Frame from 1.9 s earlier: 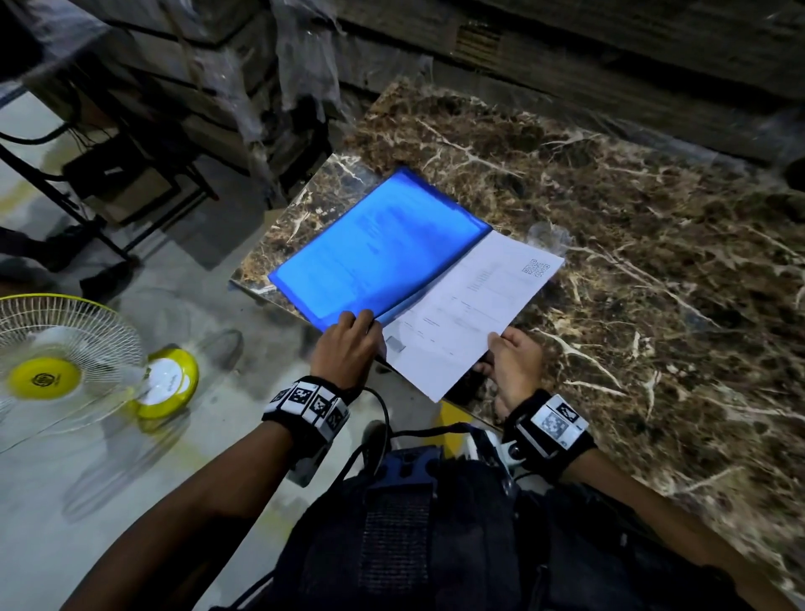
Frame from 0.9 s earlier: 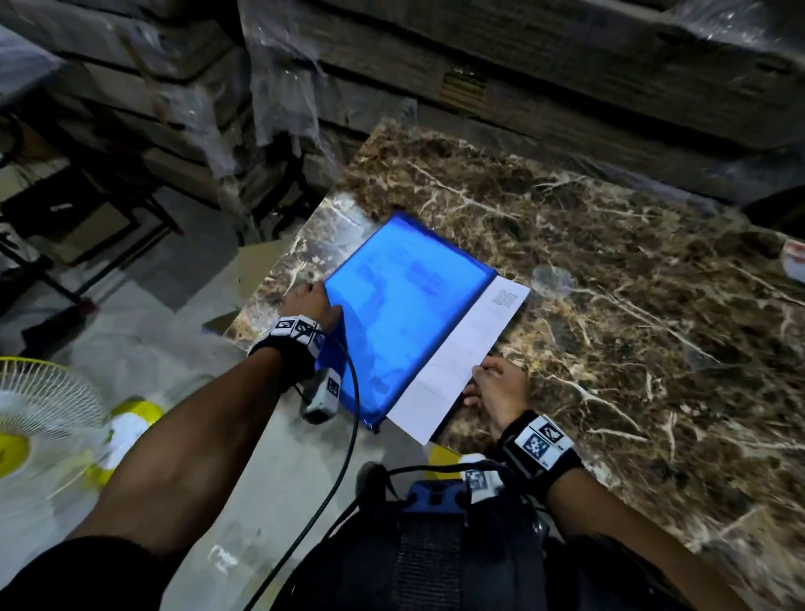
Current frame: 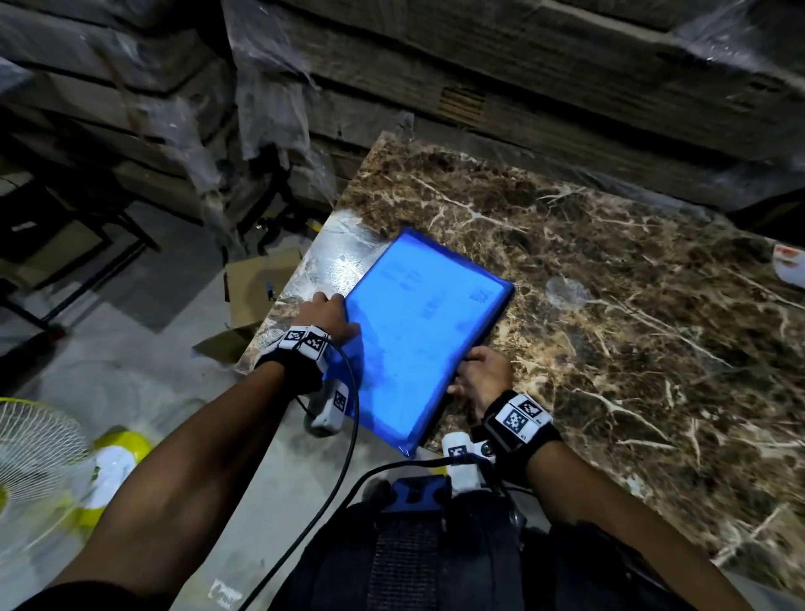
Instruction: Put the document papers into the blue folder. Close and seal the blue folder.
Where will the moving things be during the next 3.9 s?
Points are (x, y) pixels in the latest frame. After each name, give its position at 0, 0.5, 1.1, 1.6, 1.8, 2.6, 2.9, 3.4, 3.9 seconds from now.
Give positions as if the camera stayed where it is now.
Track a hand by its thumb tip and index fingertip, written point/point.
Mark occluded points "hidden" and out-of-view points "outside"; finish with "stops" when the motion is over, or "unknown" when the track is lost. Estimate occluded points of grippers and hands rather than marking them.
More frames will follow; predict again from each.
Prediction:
blue zip folder: (413, 335) (417, 337) (443, 354) (452, 363) (471, 366) (596, 289) (576, 328) (592, 325) (594, 322)
left hand: (357, 328)/(337, 308) (347, 334)/(333, 317) (416, 284)/(411, 267) (429, 270)/(420, 253) (436, 274)/(422, 254) (499, 206)/(498, 202) (460, 263)/(455, 259) (463, 248)/(455, 248) (507, 271)/(491, 259)
right hand: (455, 368)/(456, 359) (474, 351)/(464, 347) (530, 404)/(539, 406) (551, 402)/(561, 407) (584, 378)/(589, 383) (766, 295)/(785, 287) (736, 339)/(775, 325) (759, 324)/(782, 319) (730, 310)/(734, 299)

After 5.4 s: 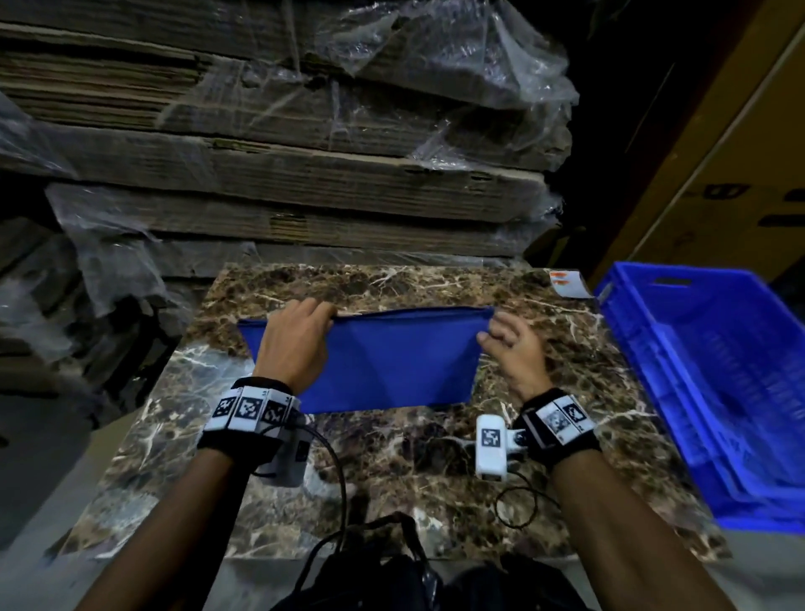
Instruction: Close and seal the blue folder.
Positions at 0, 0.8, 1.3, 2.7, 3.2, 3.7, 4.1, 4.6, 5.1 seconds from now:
blue zip folder: (384, 359) (350, 354) (350, 355) (414, 411) (442, 416) (420, 389) (377, 373) (365, 375) (360, 377)
left hand: (324, 326)/(326, 325) (502, 323)/(511, 301) (492, 317)/(498, 311) (484, 365)/(494, 360) (437, 337)/(447, 338) (409, 319)/(416, 312) (347, 312)/(348, 308) (237, 303)/(233, 298) (233, 313)/(228, 308)
right hand: (480, 337)/(492, 315) (483, 346)/(481, 337) (476, 341)/(478, 335) (498, 379)/(493, 388) (529, 396)/(527, 403) (470, 349)/(470, 347) (414, 330)/(410, 334) (416, 322)/(416, 335) (396, 331)/(401, 332)

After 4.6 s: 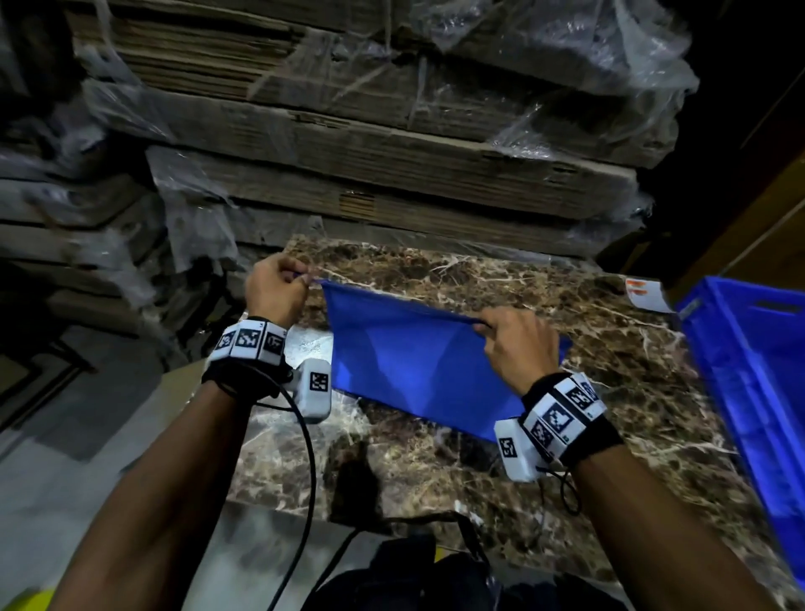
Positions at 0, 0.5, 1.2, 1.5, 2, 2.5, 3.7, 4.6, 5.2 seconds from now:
blue zip folder: (425, 362) (422, 363) (442, 328) (473, 379) (462, 432) (469, 404) (471, 388) (465, 393) (469, 387)
left hand: (309, 275)/(306, 270) (305, 285)/(302, 279) (388, 376)/(392, 368) (401, 397)/(410, 393) (401, 436)/(393, 423) (401, 429)/(398, 413) (411, 371)/(406, 367) (438, 443)/(444, 401) (463, 418)/(458, 384)
right hand: (485, 316)/(482, 329) (463, 322)/(467, 324) (501, 300)/(492, 300) (537, 364)/(527, 358) (526, 453)/(529, 449) (538, 433)/(536, 421) (531, 410)/(525, 401) (486, 450)/(499, 412) (604, 372)/(603, 373)

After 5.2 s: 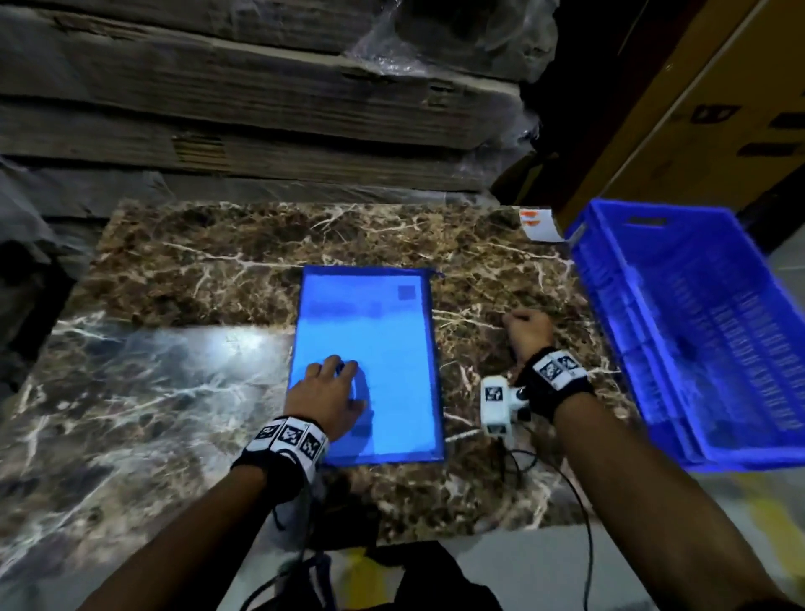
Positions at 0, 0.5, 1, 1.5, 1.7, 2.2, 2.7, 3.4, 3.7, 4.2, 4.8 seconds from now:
small white sticker sheet: (540, 226) (542, 222) (506, 228) (411, 301) (383, 323) (339, 367) (332, 364) (343, 367) (355, 353) (453, 341) (520, 253)
small orange barcode sticker: (531, 223) (538, 217) (501, 226) (401, 302) (366, 323) (313, 367) (312, 361) (321, 366) (325, 364) (373, 343) (415, 327)
left hand: (364, 399)/(355, 362) (379, 386)/(361, 353) (386, 381)/(363, 348) (372, 330)/(349, 320) (354, 329)/(351, 322) (308, 355)/(313, 346) (325, 362)/(320, 353) (330, 363)/(332, 357) (333, 358)/(333, 362) (375, 338)/(368, 349) (398, 340)/(404, 335)
right hand: (504, 317)/(503, 317) (532, 260)/(550, 241) (500, 251)/(513, 248) (430, 318)/(425, 310) (403, 340)/(400, 332) (348, 347)/(347, 352) (343, 349)/(339, 362) (354, 359)/(345, 366) (373, 353)/(368, 362) (470, 342)/(464, 342) (537, 247)/(546, 241)

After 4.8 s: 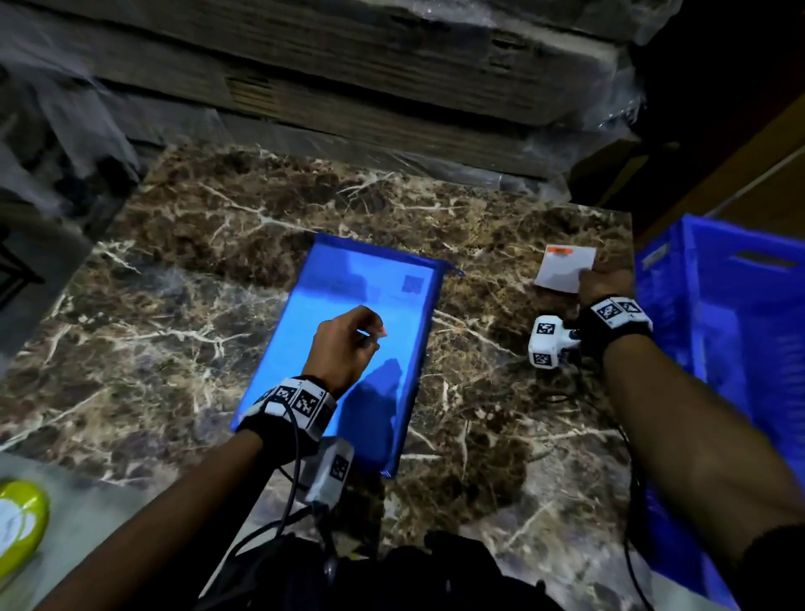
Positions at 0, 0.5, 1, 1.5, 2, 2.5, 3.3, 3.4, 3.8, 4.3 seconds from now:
small orange barcode sticker: (381, 334) (380, 331) (335, 336) (267, 363) (240, 384) (246, 374) (315, 431) (309, 431) (299, 424) (302, 422)
left hand: (374, 338)/(379, 335) (370, 336)/(378, 338) (325, 341)/(328, 342) (258, 371)/(260, 371) (245, 368)/(254, 348) (245, 359)/(246, 349) (264, 427)/(293, 407) (266, 430)/(294, 410) (257, 433)/(298, 414) (264, 430)/(306, 410)
right hand: (584, 265)/(602, 259) (556, 283)/(555, 273) (342, 338)/(340, 349) (277, 362)/(276, 373) (253, 384)/(251, 400) (254, 382)/(254, 388) (322, 430)/(320, 441) (316, 426)/(316, 440) (318, 419)/(311, 427) (321, 415)/(316, 424)

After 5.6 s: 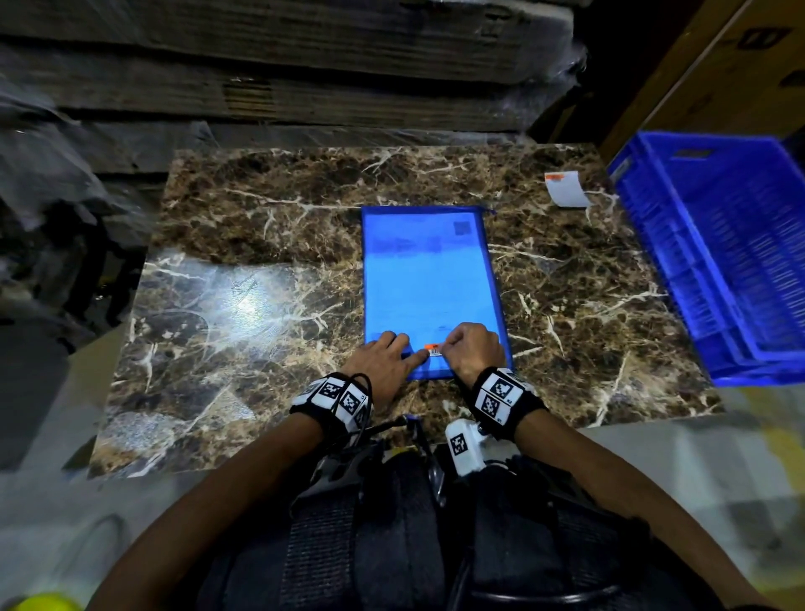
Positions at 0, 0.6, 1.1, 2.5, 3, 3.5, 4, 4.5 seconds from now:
left hand: (402, 370)/(427, 343) (397, 374)/(425, 343) (397, 376)/(426, 343) (405, 371)/(426, 342) (411, 375)/(428, 336) (403, 368)/(405, 327) (401, 369)/(396, 320) (401, 370)/(396, 321)
right hand: (442, 343)/(448, 349) (442, 342)/(448, 348) (444, 342)/(449, 348) (454, 340)/(472, 330) (454, 335)/(471, 329) (438, 344)/(466, 331) (434, 349)/(462, 332) (428, 352)/(459, 332)

